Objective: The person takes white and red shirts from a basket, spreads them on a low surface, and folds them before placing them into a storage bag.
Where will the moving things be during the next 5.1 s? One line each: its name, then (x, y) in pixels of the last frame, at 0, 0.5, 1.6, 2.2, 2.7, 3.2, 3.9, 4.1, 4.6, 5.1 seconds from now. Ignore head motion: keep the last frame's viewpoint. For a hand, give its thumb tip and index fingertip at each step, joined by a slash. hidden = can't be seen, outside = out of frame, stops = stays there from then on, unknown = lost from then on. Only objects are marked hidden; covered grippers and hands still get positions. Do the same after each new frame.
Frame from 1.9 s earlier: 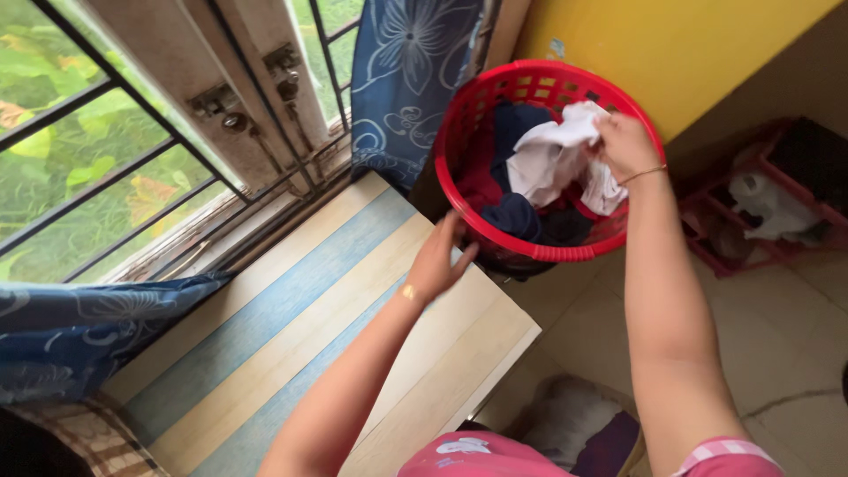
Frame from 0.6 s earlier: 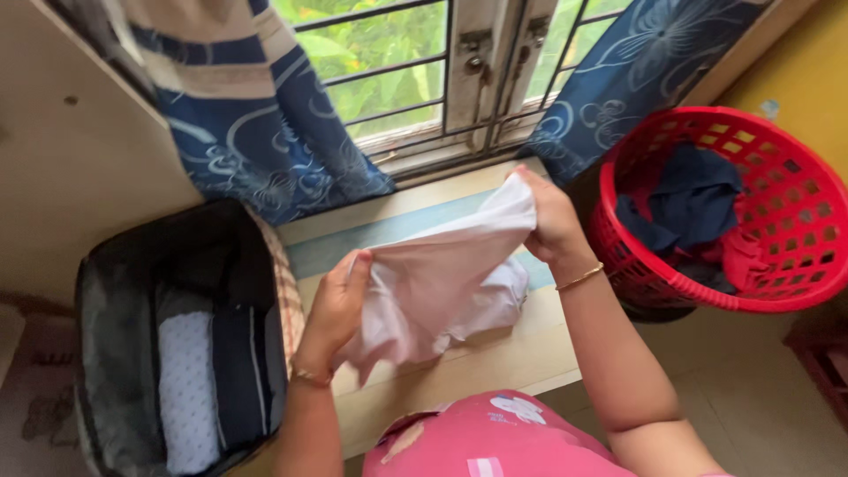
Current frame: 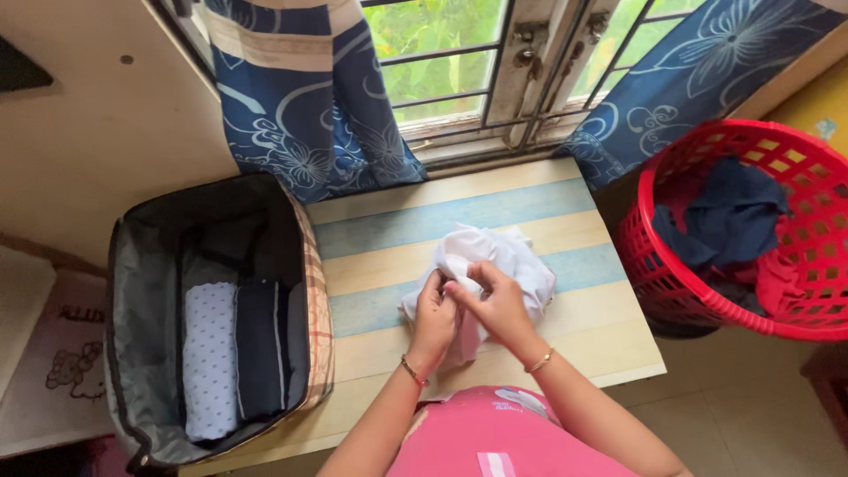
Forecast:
white T-shirt with black and red print: (480, 281) (463, 288) (458, 297) (500, 307) (483, 298) (479, 288) (473, 289) (471, 280) (469, 289) (464, 291)
left hand: (454, 283)/(461, 274) (333, 278)/(337, 271) (477, 267)/(488, 256) (494, 311)/(473, 267) (436, 242)/(457, 237) (439, 253)/(451, 257) (445, 250)/(446, 256) (449, 263)/(446, 246) (432, 255)/(456, 255) (439, 285)/(459, 273)
right hand: (453, 290)/(467, 282) (602, 242)/(575, 239) (494, 326)/(523, 276) (521, 248)/(503, 247) (524, 267)/(508, 252) (514, 274)/(501, 245) (489, 274)/(482, 245) (501, 238)/(486, 225) (488, 258)/(488, 237) (483, 284)/(468, 278)

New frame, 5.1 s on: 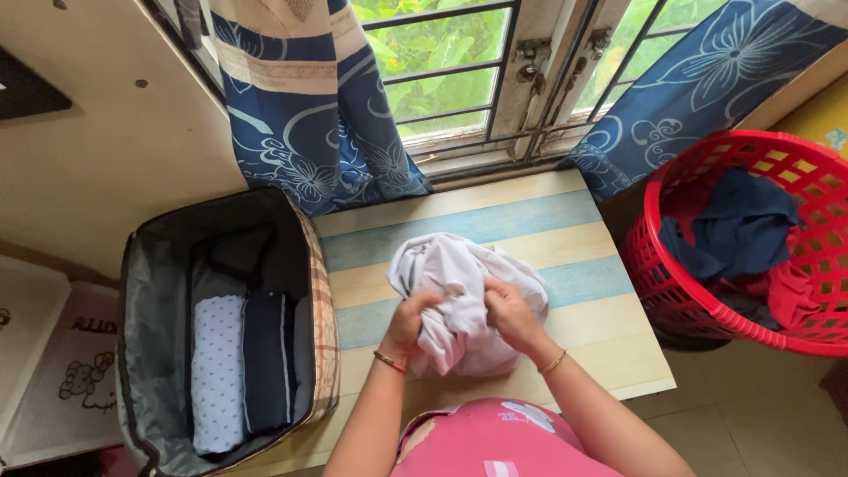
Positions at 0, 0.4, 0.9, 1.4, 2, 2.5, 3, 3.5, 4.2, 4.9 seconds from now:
white T-shirt with black and red print: (464, 299) (460, 303) (455, 308) (443, 320) (446, 313) (472, 305) (470, 298) (467, 306) (453, 308) (459, 307)
left hand: (439, 294)/(458, 281) (442, 300)/(451, 279) (408, 282)/(429, 270) (394, 283)/(405, 284) (449, 305)/(441, 250) (480, 273)/(474, 249) (455, 276)/(455, 269) (466, 292)/(483, 281) (439, 266)/(465, 255) (421, 253)/(449, 247)
right hand: (483, 292)/(468, 286) (495, 272)/(482, 265) (485, 281)/(480, 239) (486, 282)/(475, 267) (505, 278)/(491, 266) (506, 269)/(507, 244) (522, 258)/(497, 250) (507, 240)/(501, 231) (483, 292)/(490, 275) (524, 263)/(516, 267)

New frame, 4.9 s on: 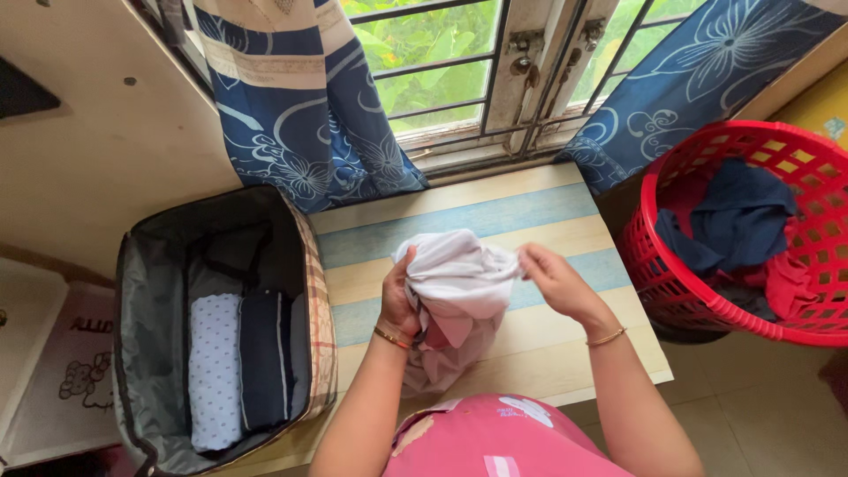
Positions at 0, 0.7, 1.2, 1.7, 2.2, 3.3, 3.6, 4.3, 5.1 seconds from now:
white T-shirt with black and red print: (454, 302) (453, 294) (474, 272) (441, 291) (452, 292) (466, 292) (466, 292) (462, 292) (479, 229)
left hand: (415, 249)/(444, 243) (443, 283)/(450, 243) (435, 259)/(442, 252) (427, 245)/(439, 237) (388, 233)/(377, 221) (384, 274)/(386, 257) (445, 294)/(438, 281) (436, 285)/(431, 281) (357, 165)/(356, 169)
right hand: (520, 257)/(512, 261) (527, 236)/(521, 241) (605, 171)/(606, 161) (487, 260)/(479, 254) (547, 227)/(546, 221) (559, 272)/(560, 260) (562, 275)/(565, 267) (558, 271)/(561, 266) (670, 138)/(684, 135)

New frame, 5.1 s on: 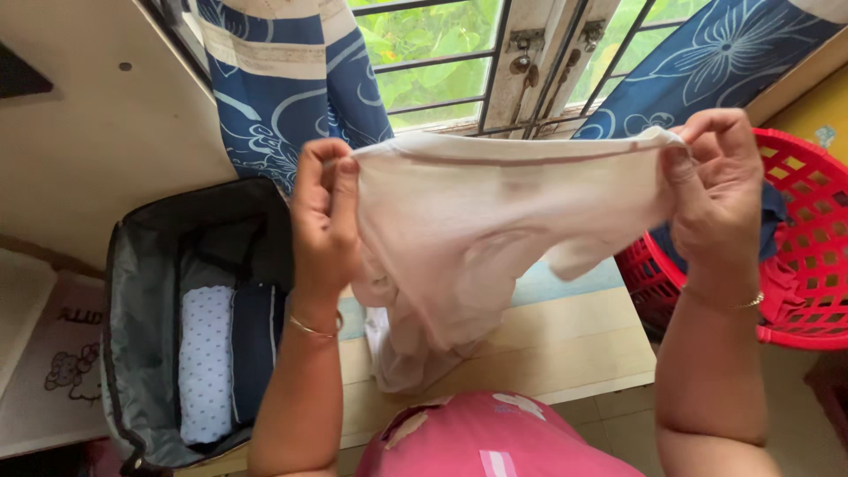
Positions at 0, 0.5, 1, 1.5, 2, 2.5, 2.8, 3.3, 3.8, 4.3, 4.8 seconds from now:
white T-shirt with black and red print: (477, 232) (473, 245) (454, 238) (475, 221) (485, 140) (536, 164) (566, 160) (476, 271) (451, 290) (449, 294) (442, 289)
left hand: (357, 164)/(356, 168) (331, 170)/(327, 160) (279, 158)/(287, 148) (293, 174)/(294, 157) (168, 63)/(207, 30) (333, 71)/(357, 53) (314, 63)/(345, 45) (340, 189)/(346, 183) (365, 243)/(330, 213) (407, 254)/(397, 224) (499, 236)/(506, 230)
right hand: (668, 147)/(681, 145) (656, 167)/(665, 163) (649, 168)/(642, 170) (742, 127)/(732, 128) (789, 145)/(776, 142) (823, 153)/(815, 141) (825, 225)/(813, 210) (429, 386)/(408, 387) (525, 272)/(544, 259) (521, 355)/(516, 352) (532, 346)/(563, 337)

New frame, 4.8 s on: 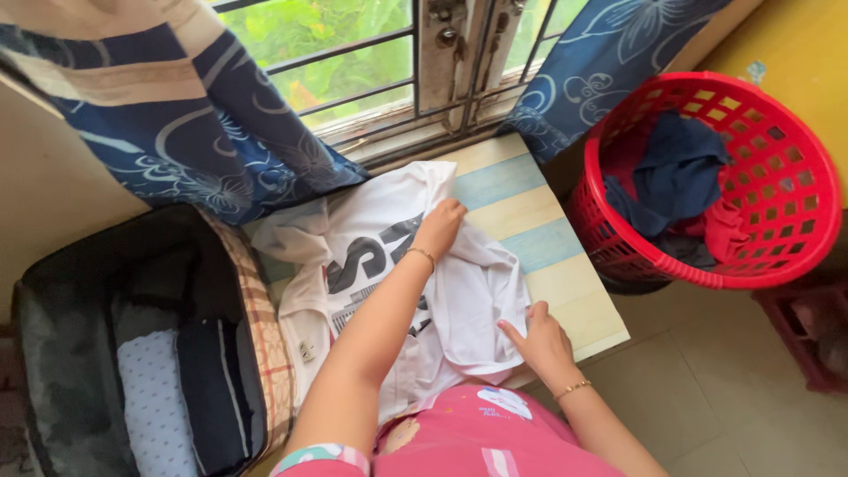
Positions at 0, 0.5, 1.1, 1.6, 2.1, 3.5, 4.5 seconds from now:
white T-shirt with black and red print: (404, 285) (433, 294) (442, 292) (486, 295) (451, 293) (441, 295) (444, 278)
left hand: (455, 220)/(461, 212) (401, 189)/(401, 185) (405, 145)/(402, 132) (525, 149)/(534, 122) (332, 281)/(312, 270) (277, 236)/(265, 225) (265, 220)/(261, 211)
right hand: (502, 327)/(531, 313) (600, 371)/(606, 367) (620, 405)/(613, 396) (652, 410)/(651, 408) (586, 293)/(599, 289) (488, 201)/(486, 180) (561, 119)/(557, 118)

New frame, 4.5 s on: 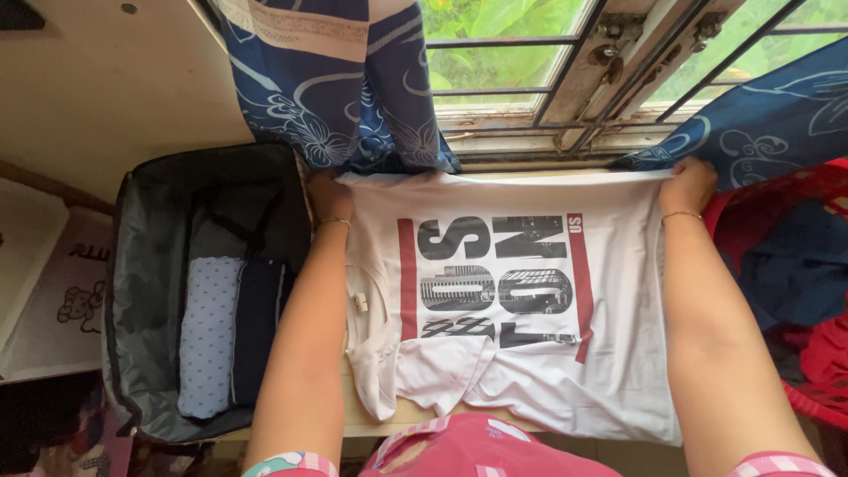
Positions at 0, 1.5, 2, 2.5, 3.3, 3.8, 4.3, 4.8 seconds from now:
left hand: (339, 180)/(338, 170) (347, 355)/(342, 335) (354, 358)/(339, 348) (336, 371)/(330, 351) (340, 223)/(328, 187) (360, 190)/(342, 175) (335, 166)/(328, 157) (329, 261)/(323, 250)
right hand: (680, 170)/(676, 168) (325, 284)/(320, 247) (337, 261)/(353, 246) (355, 243)/(349, 229) (636, 220)/(648, 224) (635, 197)/(637, 188) (667, 181)/(662, 178) (670, 241)/(666, 238)

